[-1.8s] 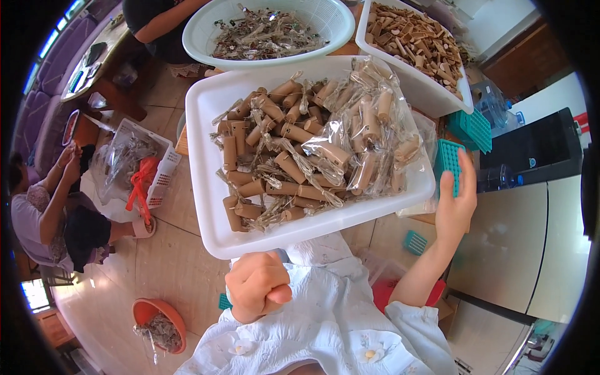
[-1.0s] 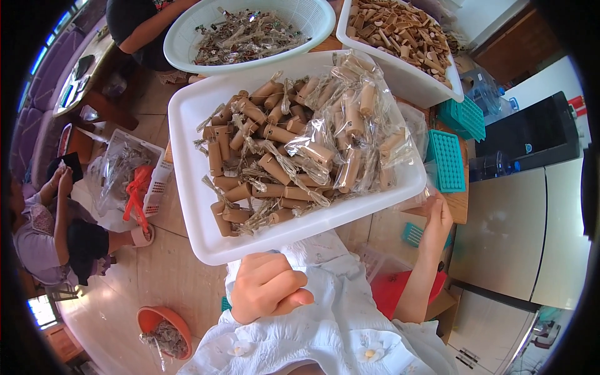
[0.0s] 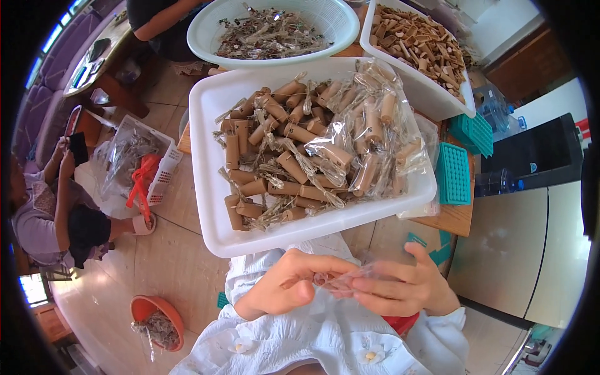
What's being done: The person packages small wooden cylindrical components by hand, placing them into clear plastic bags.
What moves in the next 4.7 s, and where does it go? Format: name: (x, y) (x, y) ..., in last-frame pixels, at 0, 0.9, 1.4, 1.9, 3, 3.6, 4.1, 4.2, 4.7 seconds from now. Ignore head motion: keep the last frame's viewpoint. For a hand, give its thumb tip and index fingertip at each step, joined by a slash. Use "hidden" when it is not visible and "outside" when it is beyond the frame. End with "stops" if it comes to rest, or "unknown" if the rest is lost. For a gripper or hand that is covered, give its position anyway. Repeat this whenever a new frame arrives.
wooden cylinder with wrapped cord: (291, 167) (296, 170) (276, 197) (307, 282) (281, 258) (333, 296) (329, 276) (325, 261) (322, 253)
small clear plastic bag: (345, 279) (312, 296) (278, 257) (348, 283) (276, 286) (308, 307) hidden hidden hidden
left hand: (314, 292)/(355, 269) (321, 302)/(326, 294) (298, 271)/(298, 261) (335, 287)/(345, 279) (294, 298)/(299, 292) (314, 307)/(323, 307) (317, 295)/(326, 290) (318, 288)/(325, 282) (320, 273)/(324, 264)
right hand: (372, 297)/(368, 294) (302, 164)/(314, 154) (364, 95)/(333, 119) (369, 139)/(312, 167) (355, 266)/(346, 255) (351, 267)/(351, 257) (339, 261)/(335, 253) (337, 249)/(331, 240) (331, 261)/(322, 239)

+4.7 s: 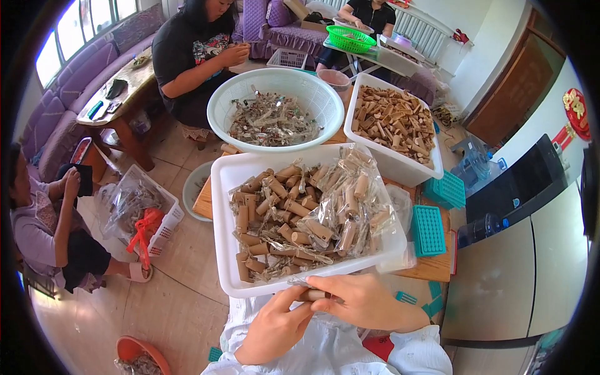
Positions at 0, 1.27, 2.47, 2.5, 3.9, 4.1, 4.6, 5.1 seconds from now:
wooden cylinder with wrapped cord: (314, 294) (351, 261) (330, 267) (330, 268) (316, 281) (318, 277) (327, 300) (335, 323)
small clear plastic bag: hidden (316, 272) (316, 267) (315, 267) (313, 279) (316, 278) (318, 285) (334, 327)
left hand: (313, 313)/(316, 305) (316, 284)/(306, 268) (326, 284)/(313, 251) (325, 283)/(312, 251) (325, 293)/(304, 263) (319, 285)/(301, 266) (302, 295)/(306, 282) (228, 272)/(230, 271)
right hand: (321, 298)/(314, 282) (365, 267)/(368, 250) (347, 264)/(342, 250) (346, 264)/(341, 251) (322, 284)/(312, 261) (328, 268)/(317, 261) (312, 299)/(314, 291) (332, 313)/(330, 305)

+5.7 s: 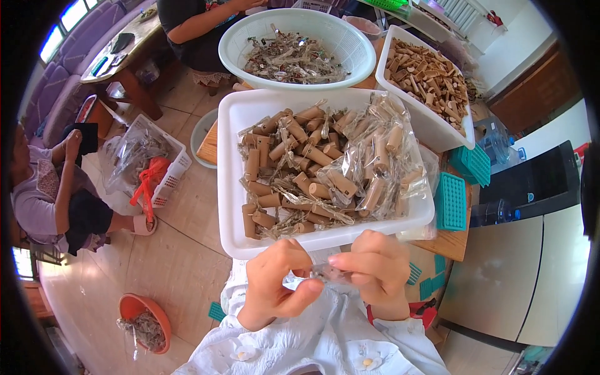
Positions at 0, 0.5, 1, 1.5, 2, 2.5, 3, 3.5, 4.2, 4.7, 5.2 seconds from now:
wooden cylinder with wrapped cord: (337, 275) (340, 278) (340, 281) (371, 267) (395, 118) (360, 121) stops
small clear plastic bag: (333, 273) (336, 279) (338, 280) (371, 269) (393, 115) (360, 120) stops
small clear plastic bag: hidden hidden hidden hidden hidden hidden (460, 221) (362, 277) (342, 279) (363, 294) (340, 300)
left hand: (313, 276)/(306, 268) (312, 280)/(299, 272) (311, 269)/(299, 272) (325, 274)/(305, 282) (280, 266)/(265, 259) (266, 322)/(285, 293) (354, 305)/(356, 286) (341, 278)/(373, 289) (327, 319)/(350, 286) (346, 305)/(351, 286) (325, 305)/(335, 297)
right hand: (344, 274)/(335, 258) (351, 266)/(330, 260) (353, 254)/(322, 263) (394, 259)/(392, 259) (411, 114)/(408, 104) (411, 241)/(414, 222) (468, 249)/(461, 226) (378, 298)/(380, 295) (370, 299)/(357, 297) (343, 157)/(342, 146) (332, 129)/(335, 124)

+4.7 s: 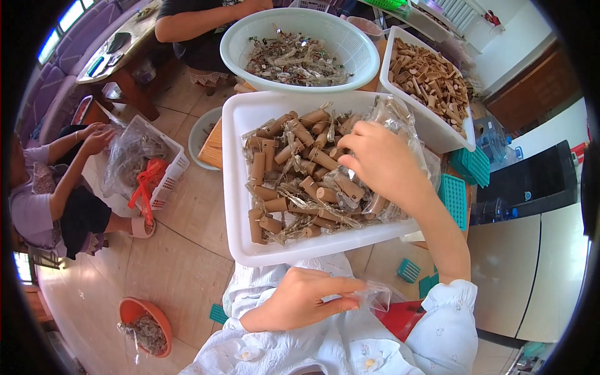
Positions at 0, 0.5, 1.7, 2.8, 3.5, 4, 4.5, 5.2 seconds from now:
wooden cylinder with wrapped cord: (338, 153) (338, 147) hidden (329, 238) (320, 256) (354, 220) (385, 272) (334, 262)
small clear plastic bag: (371, 295) (350, 302) (239, 323) (324, 323) (328, 316) (308, 291) (323, 272) (315, 270)
left hand: (355, 307)/(360, 288) (336, 307)/(346, 299) (253, 321)/(269, 336) (319, 310)/(328, 311) (317, 300)/(323, 296) (314, 282)/(317, 279) (312, 279)/(309, 264) (327, 283)/(321, 259)
right hand: (351, 161)/(349, 150) (341, 133)/(343, 128) (378, 312)/(374, 312) (337, 258)/(328, 242) (327, 267)/(320, 240) (360, 236)/(358, 196) (368, 294)/(396, 267) (340, 275)/(348, 244)

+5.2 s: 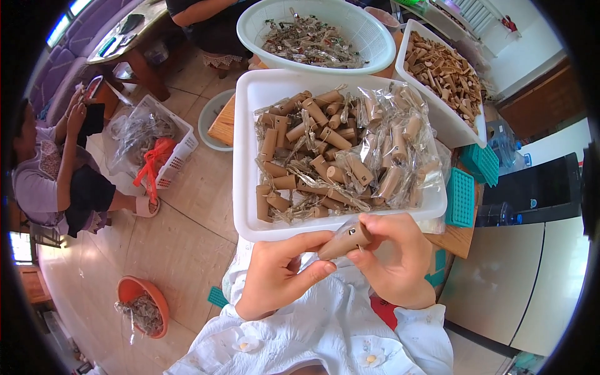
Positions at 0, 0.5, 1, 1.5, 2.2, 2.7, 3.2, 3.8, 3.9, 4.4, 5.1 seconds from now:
wooden cylinder with wrapped cord: (344, 242) (328, 243) (325, 248) (325, 246) (329, 255) (331, 252) (325, 256) (342, 300) (348, 277) (337, 264) (353, 271)
small clear plastic bag: (323, 249) (334, 242) (333, 244) (330, 241) (335, 248) (331, 250) (323, 253) (342, 302) (347, 279) (337, 267) (352, 269)
left hand: (334, 264)/(330, 239) (334, 261)/(325, 229) (334, 269)/(320, 226) (334, 270)/(320, 222) (339, 278)/(326, 235) (338, 275)/(327, 232) (327, 263)/(316, 248) (215, 232)/(209, 232) (219, 240)/(210, 242) (314, 264)/(315, 263) (357, 282)/(350, 250)
right hand: (349, 256)/(361, 222) (321, 274)/(337, 242) (332, 269)/(350, 248) (332, 270)/(340, 263) (335, 259)/(347, 265) (350, 265)/(347, 219) (345, 253)/(339, 241) (349, 292)/(353, 280) (359, 278)/(365, 265) (358, 266)/(355, 253) (370, 249)/(365, 244)

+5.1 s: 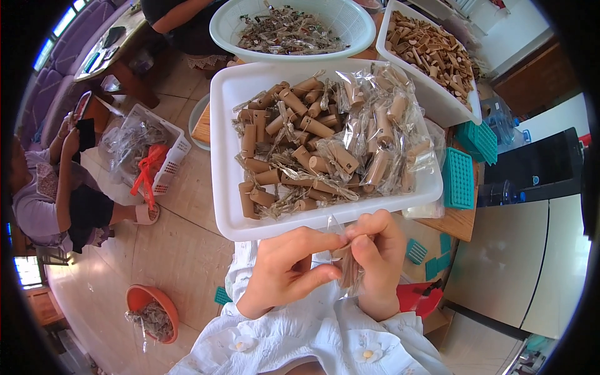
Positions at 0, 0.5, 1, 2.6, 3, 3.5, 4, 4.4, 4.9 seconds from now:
wooden cylinder with wrapped cord: (347, 263) (339, 252) (334, 261) (343, 265) (402, 158) (404, 132) stops
small clear plastic bag: (346, 262) (342, 254) (334, 270) (344, 274) (403, 162) (408, 140) stops
small clear plastic bag: hidden hidden hidden hidden hidden hidden (447, 198) (386, 262) (343, 260)
left hand: (345, 277)/(337, 243) (334, 275)/(314, 253) (275, 237)/(285, 247) (335, 268)/(318, 263) (329, 247)/(321, 245) (317, 238)/(306, 238) (278, 256)/(277, 246) (342, 280)/(372, 251) (328, 270)/(351, 238)
right hand: (356, 241)/(351, 236) (361, 231)/(349, 228) (353, 263)/(342, 255) (345, 260)/(374, 262) (417, 136)/(429, 144) (450, 194)/(461, 183) (450, 211)/(449, 198) (399, 291)/(395, 277) (363, 254)/(357, 245)

